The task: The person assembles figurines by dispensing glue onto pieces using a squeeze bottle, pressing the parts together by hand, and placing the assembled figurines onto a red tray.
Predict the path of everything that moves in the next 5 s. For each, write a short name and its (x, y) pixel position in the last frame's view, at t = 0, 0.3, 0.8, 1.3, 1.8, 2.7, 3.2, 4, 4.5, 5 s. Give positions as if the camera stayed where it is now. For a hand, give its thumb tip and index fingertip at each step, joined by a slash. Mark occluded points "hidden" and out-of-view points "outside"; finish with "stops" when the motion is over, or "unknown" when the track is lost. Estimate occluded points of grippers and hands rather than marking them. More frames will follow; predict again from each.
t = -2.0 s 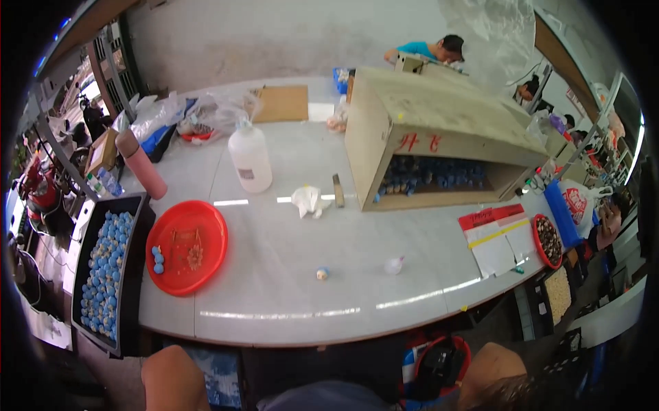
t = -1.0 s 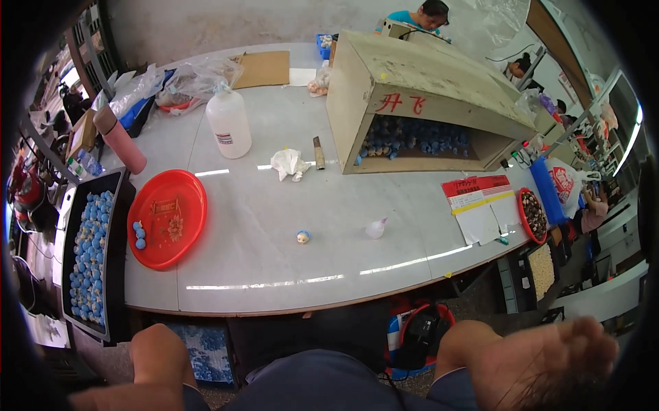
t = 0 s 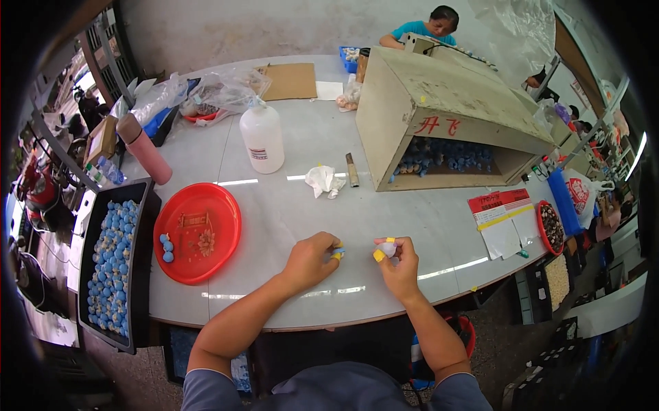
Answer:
blue and cream figurine head: (338, 253) (336, 255) (333, 260) (340, 270) (342, 271) (338, 265) (339, 267) (339, 264) (335, 261) (333, 258)
small glue squeeze bottle: (387, 249) (386, 246) (382, 262) (373, 278) (369, 278) (361, 285) (363, 283) (376, 279) (458, 256) (515, 256)
left hand: (337, 259)/(336, 248) (343, 260)/(353, 250) (335, 263)/(342, 253) (340, 275)/(345, 264) (339, 275)/(345, 265) (337, 269)/(342, 260) (339, 271)/(342, 261) (338, 269)/(343, 260) (334, 265)/(338, 252) (333, 261)/(336, 249)
right hand: (378, 251)/(388, 245) (378, 250)/(384, 238) (372, 264)/(377, 249) (363, 277)/(370, 267) (360, 276)/(366, 266) (354, 284)/(362, 275) (355, 280)/(364, 274) (366, 277)/(372, 269) (450, 260)/(458, 253) (507, 257)/(512, 257)

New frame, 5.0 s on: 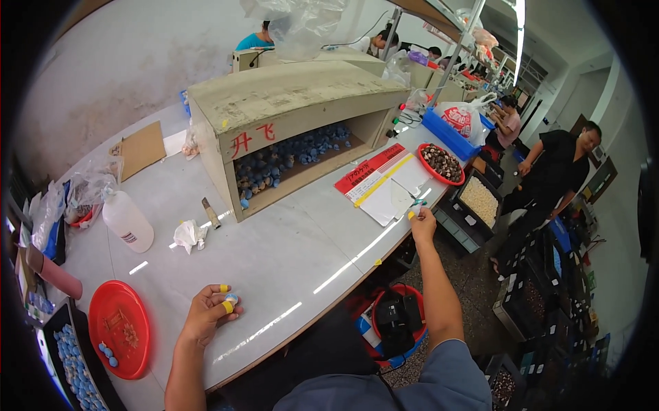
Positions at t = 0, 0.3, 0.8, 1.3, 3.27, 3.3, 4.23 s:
blue and cream figurine head: (232, 300) (237, 295) (233, 296) (220, 279) (224, 283) (224, 283) (234, 288)
left hand: (231, 304)/(230, 292) (238, 297)/(237, 288) (234, 299)/(233, 290) (222, 283)/(219, 276) (222, 284)/(225, 278) (222, 284)/(225, 278) (226, 283)/(230, 285)
right hand: (412, 214)/(417, 211) (396, 213)/(405, 205) (286, 186)/(287, 175) (229, 275)/(222, 263) (238, 281)/(229, 274) (238, 281)/(229, 274) (231, 274)/(241, 283)

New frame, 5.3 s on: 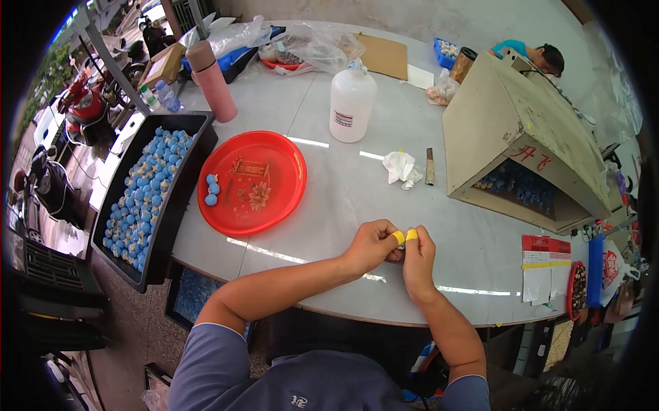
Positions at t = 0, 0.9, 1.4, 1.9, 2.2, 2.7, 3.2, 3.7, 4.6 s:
blue and cream figurine head: (403, 244) (405, 228) (402, 234) (401, 234) (399, 236) (399, 236) (400, 233) (398, 233) hidden
left hand: (402, 234)/(402, 238) (395, 224)/(395, 223) (394, 233)/(396, 228) (393, 232)/(394, 231) (391, 235)/(391, 233) (390, 236)/(391, 233) (391, 225)/(394, 219) (391, 223)/(395, 218) (237, 186)/(234, 159)
right hand: (412, 230)/(413, 245) (411, 229)/(408, 224) (406, 234)/(403, 228) (404, 237)/(403, 230) (403, 240)/(404, 233) (403, 241)/(403, 233) (404, 236)/(402, 230) (403, 235)/(399, 232) (457, 209)/(457, 200)

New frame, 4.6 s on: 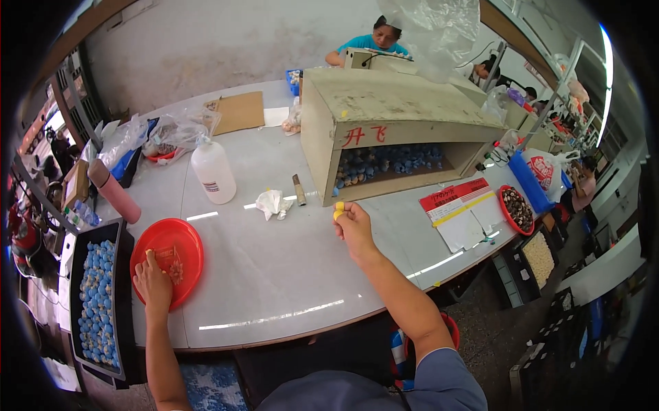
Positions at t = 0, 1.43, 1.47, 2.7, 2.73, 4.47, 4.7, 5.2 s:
blue and cream figurine head: hidden (312, 256) (308, 259) (292, 267) (293, 268) (304, 282) (304, 282) (300, 278)
left hand: (160, 272)/(150, 251) (298, 260)/(297, 249) (298, 259)/(298, 249) (293, 264)/(292, 261) (292, 264)/(291, 261) (304, 286)/(306, 278) (303, 287)/(307, 277) (300, 281)/(302, 272)
right hand: (337, 214)/(334, 206) (321, 258)/(318, 241) (318, 262)/(313, 246) (431, 260)/(442, 249) (445, 260)/(459, 250) (320, 284)/(321, 276) (318, 286)/(320, 277) (313, 291)/(318, 283)

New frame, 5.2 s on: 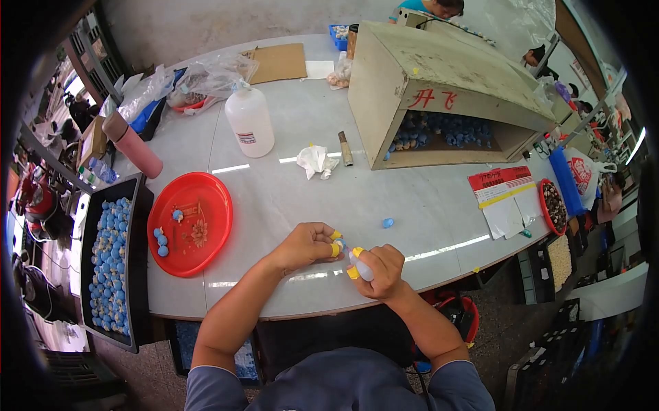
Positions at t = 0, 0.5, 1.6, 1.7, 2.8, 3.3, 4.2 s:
small glue squeeze bottle: (361, 267) (362, 267) (436, 251) (444, 251) hidden hidden hidden
blue and cream figurine head: (338, 246) (337, 245) (339, 237) (339, 237) (326, 227) (331, 227) (333, 217)
small blue figurine body: (387, 223) (387, 223) (387, 223) (387, 223) (387, 223) (388, 222) (336, 214)
left hand: (337, 249)/(340, 239) (336, 247)/(340, 238) (343, 241)/(346, 233) (340, 241)/(343, 232) (329, 230)/(328, 222) (333, 228)/(329, 220) (323, 215)/(329, 211)
right hand: (353, 262)/(361, 254) (352, 263)/(361, 255) (428, 254)/(437, 243) (436, 252)/(446, 242) (423, 234)/(426, 223) (388, 226)/(387, 213) (342, 216)/(343, 205)

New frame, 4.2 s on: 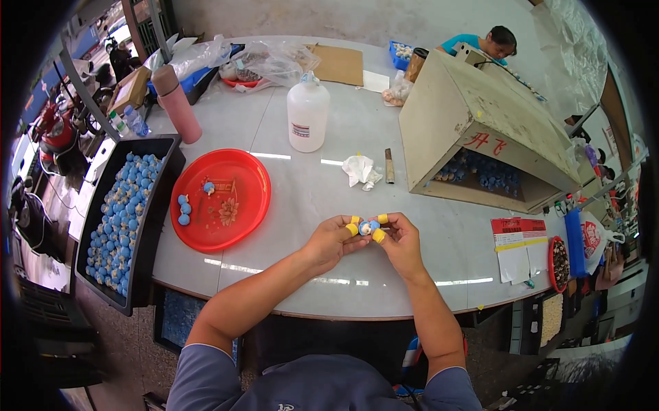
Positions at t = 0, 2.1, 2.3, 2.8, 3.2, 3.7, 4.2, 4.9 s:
left hand: (356, 224)/(362, 221) (365, 230)/(368, 226) (362, 227)/(369, 225) (367, 227)/(368, 234) (370, 229)/(370, 235) (372, 230)/(372, 237) (365, 229)/(364, 237) (361, 221)/(360, 221)
right hand: (374, 229)/(377, 219) (381, 237)/(381, 227) (377, 232)/(377, 226) (381, 223)/(379, 237) (379, 223)/(379, 237) (380, 225)/(382, 239) (372, 225)/(371, 239) (375, 225)/(372, 220)

